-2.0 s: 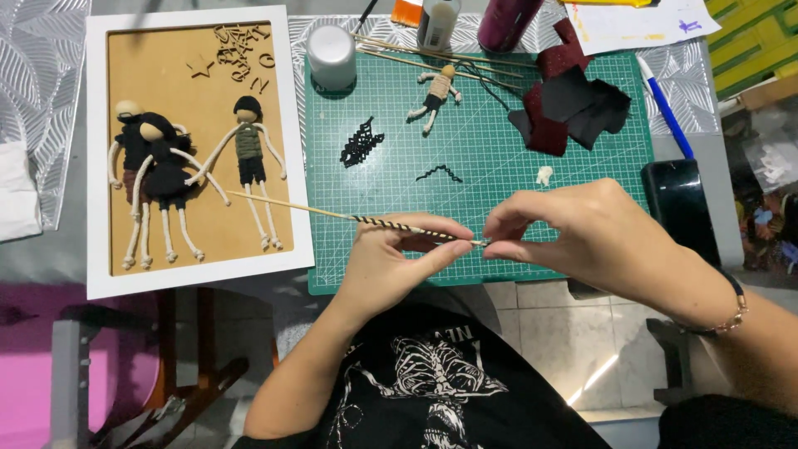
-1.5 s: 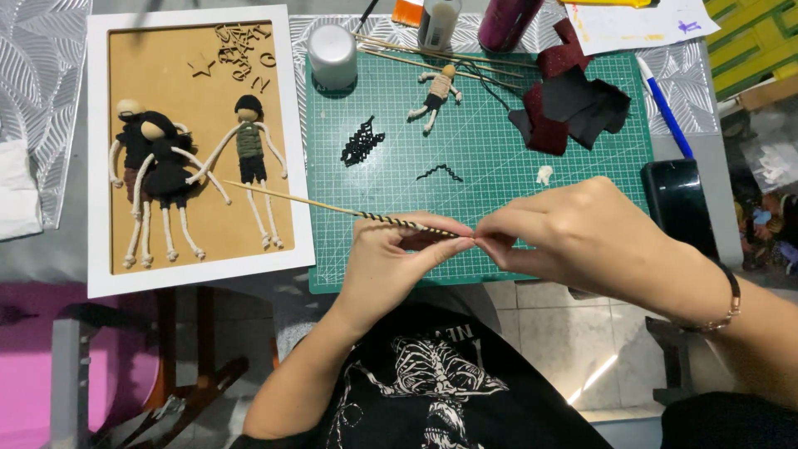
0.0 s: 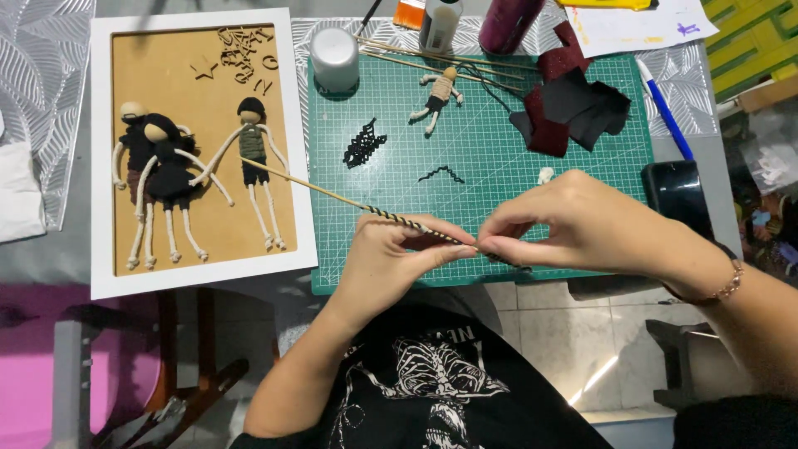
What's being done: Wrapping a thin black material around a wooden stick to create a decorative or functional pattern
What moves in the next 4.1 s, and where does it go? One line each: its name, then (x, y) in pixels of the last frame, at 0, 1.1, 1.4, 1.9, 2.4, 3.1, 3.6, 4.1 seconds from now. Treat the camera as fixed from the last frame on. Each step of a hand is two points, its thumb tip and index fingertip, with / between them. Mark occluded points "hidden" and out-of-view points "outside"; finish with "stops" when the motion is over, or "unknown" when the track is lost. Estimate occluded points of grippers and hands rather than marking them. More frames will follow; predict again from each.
wooden skewer wrapped with black cord: (387, 215) (396, 239) (390, 216) (383, 219) (383, 221) (393, 204) (388, 205) (390, 217)
curly black cord strand: (504, 259) (527, 270) (506, 237) hidden hidden (500, 227) (499, 225) (508, 237)
left hand: (472, 251)/(470, 250) (482, 265)/(484, 259) (471, 233)/(469, 225) (469, 227)/(463, 218) (467, 216)/(462, 210) (464, 219)/(464, 220) (465, 220)/(463, 215) (472, 233)/(472, 233)
right hand: (489, 255)/(480, 251) (488, 264)/(494, 273) (465, 303)/(456, 304) (476, 222)/(474, 223) (479, 209)/(476, 216) (531, 178)/(528, 180) (547, 174)/(548, 175) (575, 182)/(572, 177)

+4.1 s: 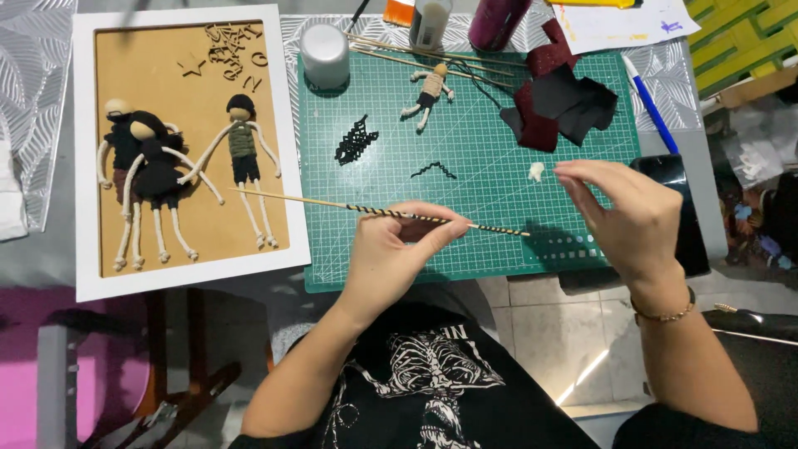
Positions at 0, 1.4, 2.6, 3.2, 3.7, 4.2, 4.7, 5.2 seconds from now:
wooden skewer wrapped with black cord: (380, 212) (384, 196) (396, 207) (397, 196) (389, 193) (395, 192) (389, 209) (390, 192)
curly black cord strand: (499, 229) hidden (503, 271) hidden hidden hidden (501, 275) (506, 242)
left hand: (463, 226)/(462, 227) (464, 234)/(466, 234) (474, 258)/(477, 246) (472, 240)/(469, 236) (470, 240)/(469, 241) (469, 240)/(470, 239) (475, 263)/(479, 257) (463, 230)/(466, 223)
right hand: (562, 174)/(560, 169) (481, 249)/(472, 240) (475, 251)/(481, 262) (491, 239)/(491, 242) (487, 253)/(478, 248) (487, 242)/(492, 241) (482, 255)/(490, 260) (461, 246)/(464, 272)

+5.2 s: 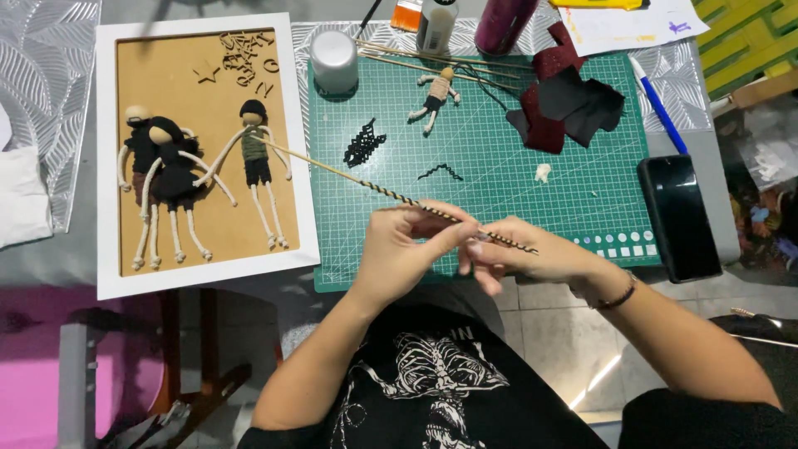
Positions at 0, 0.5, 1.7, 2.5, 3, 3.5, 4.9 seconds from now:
wooden skewer wrapped with black cord: (395, 195) (381, 223) (383, 256) (386, 237) (358, 221) (345, 218) (254, 246)
curly black cord strand: (510, 243) (503, 215) (498, 206) (486, 203) (478, 201) (462, 213) (435, 184)
left hand: (467, 230)/(469, 224) (463, 218)/(465, 215) (472, 223)/(463, 219) (474, 224)/(466, 222) (445, 208)/(442, 202) (428, 218)/(426, 211) (354, 226)/(345, 224)
right hand: (465, 247)/(468, 273) (485, 222)/(498, 218) (481, 214)/(492, 216) (481, 223)/(489, 229) (541, 195)/(548, 195) (544, 172)/(553, 175) (441, 187)/(437, 181)

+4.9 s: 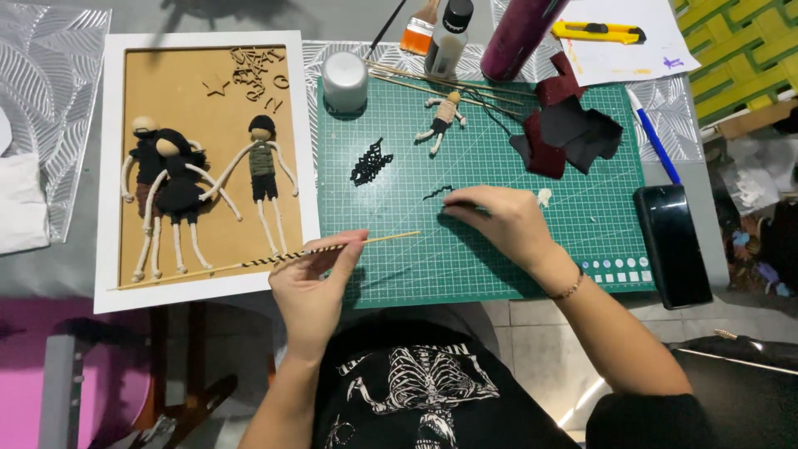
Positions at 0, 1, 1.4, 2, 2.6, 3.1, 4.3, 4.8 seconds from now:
wooden skewer wrapped with black cord: (266, 261) (378, 242) (392, 240) (394, 264) (397, 269) (405, 271) (419, 303) (420, 300)
left hand: (366, 244)/(357, 241) (424, 254)/(418, 230) (412, 246)/(410, 238) (433, 261)/(430, 253) (435, 267)/(434, 261) (440, 272)/(437, 264) (442, 290)/(447, 279) (449, 288)/(446, 281)
right hand: (451, 207)/(447, 201) (484, 246)/(480, 247) (500, 246)/(496, 248) (457, 259)/(460, 262) (457, 252)/(454, 257) (458, 255)/(461, 267) (460, 273)/(464, 275) (462, 280)/(467, 280)

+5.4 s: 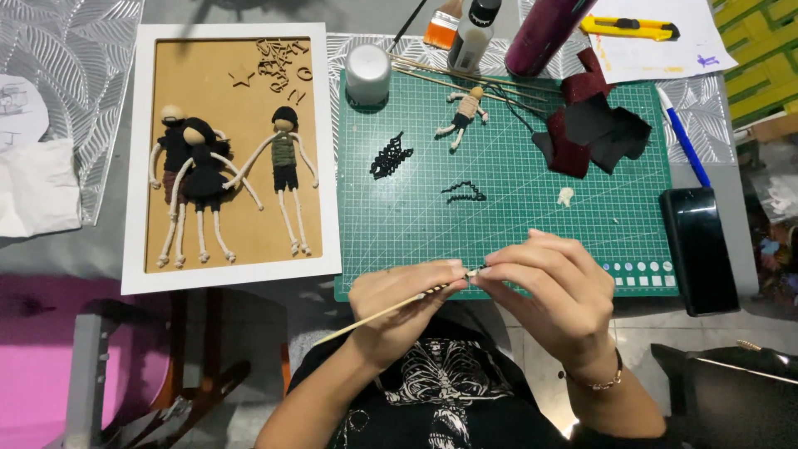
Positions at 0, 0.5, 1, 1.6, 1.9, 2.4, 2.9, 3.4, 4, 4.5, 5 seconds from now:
wooden skewer wrapped with black cord: (429, 292) (437, 293) (439, 285) (442, 288) (455, 305) (454, 304) (447, 287) (453, 288) (452, 292) (444, 307) (452, 320)
left hand: (461, 280)/(460, 281) (463, 280)/(463, 281) (465, 273)/(463, 278) (471, 277)/(468, 280) (467, 299)/(477, 291) (476, 294)/(473, 289) (465, 281)/(467, 284) (465, 288)/(466, 283) (467, 292)/(469, 282) (479, 297)/(475, 285) (481, 304)/(481, 293)
right hand: (476, 265)/(479, 273) (478, 262)/(477, 260) (475, 269)/(481, 263) (483, 262)/(491, 261) (491, 279)/(492, 280) (498, 286)/(493, 284) (494, 282)/(516, 297) (501, 278)/(506, 274) (502, 294)/(501, 290) (493, 292)/(494, 282) (495, 298)/(505, 294)

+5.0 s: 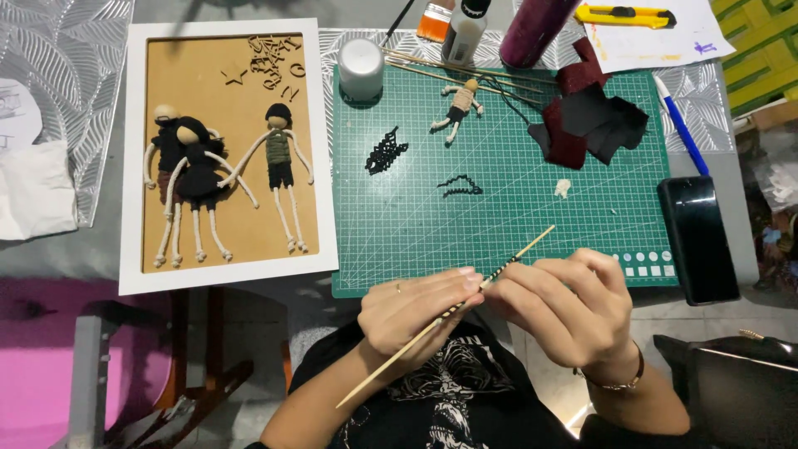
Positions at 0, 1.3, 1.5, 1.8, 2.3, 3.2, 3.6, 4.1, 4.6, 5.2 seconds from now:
wooden skewer wrapped with black cord: (446, 314) (461, 331) (470, 330) (470, 330) (463, 329) (464, 326) (459, 327) (452, 324) (452, 321) (441, 281)
left hand: (475, 298)/(475, 287) (480, 319)/(478, 306) (482, 325)/(481, 309) (477, 327)/(480, 313) (481, 317)/(476, 306) (471, 320)/(472, 306) (471, 317)/(477, 302) (474, 305)/(468, 297) (479, 301)/(475, 296) (469, 273)/(457, 272)
right hand: (489, 292)/(499, 288) (500, 309)/(499, 293) (501, 315)/(501, 297) (502, 314)/(500, 297) (489, 308)/(498, 294) (490, 304)/(501, 298) (479, 307)/(496, 294) (491, 301)/(491, 283) (484, 301)/(500, 286) (487, 270)/(488, 268)

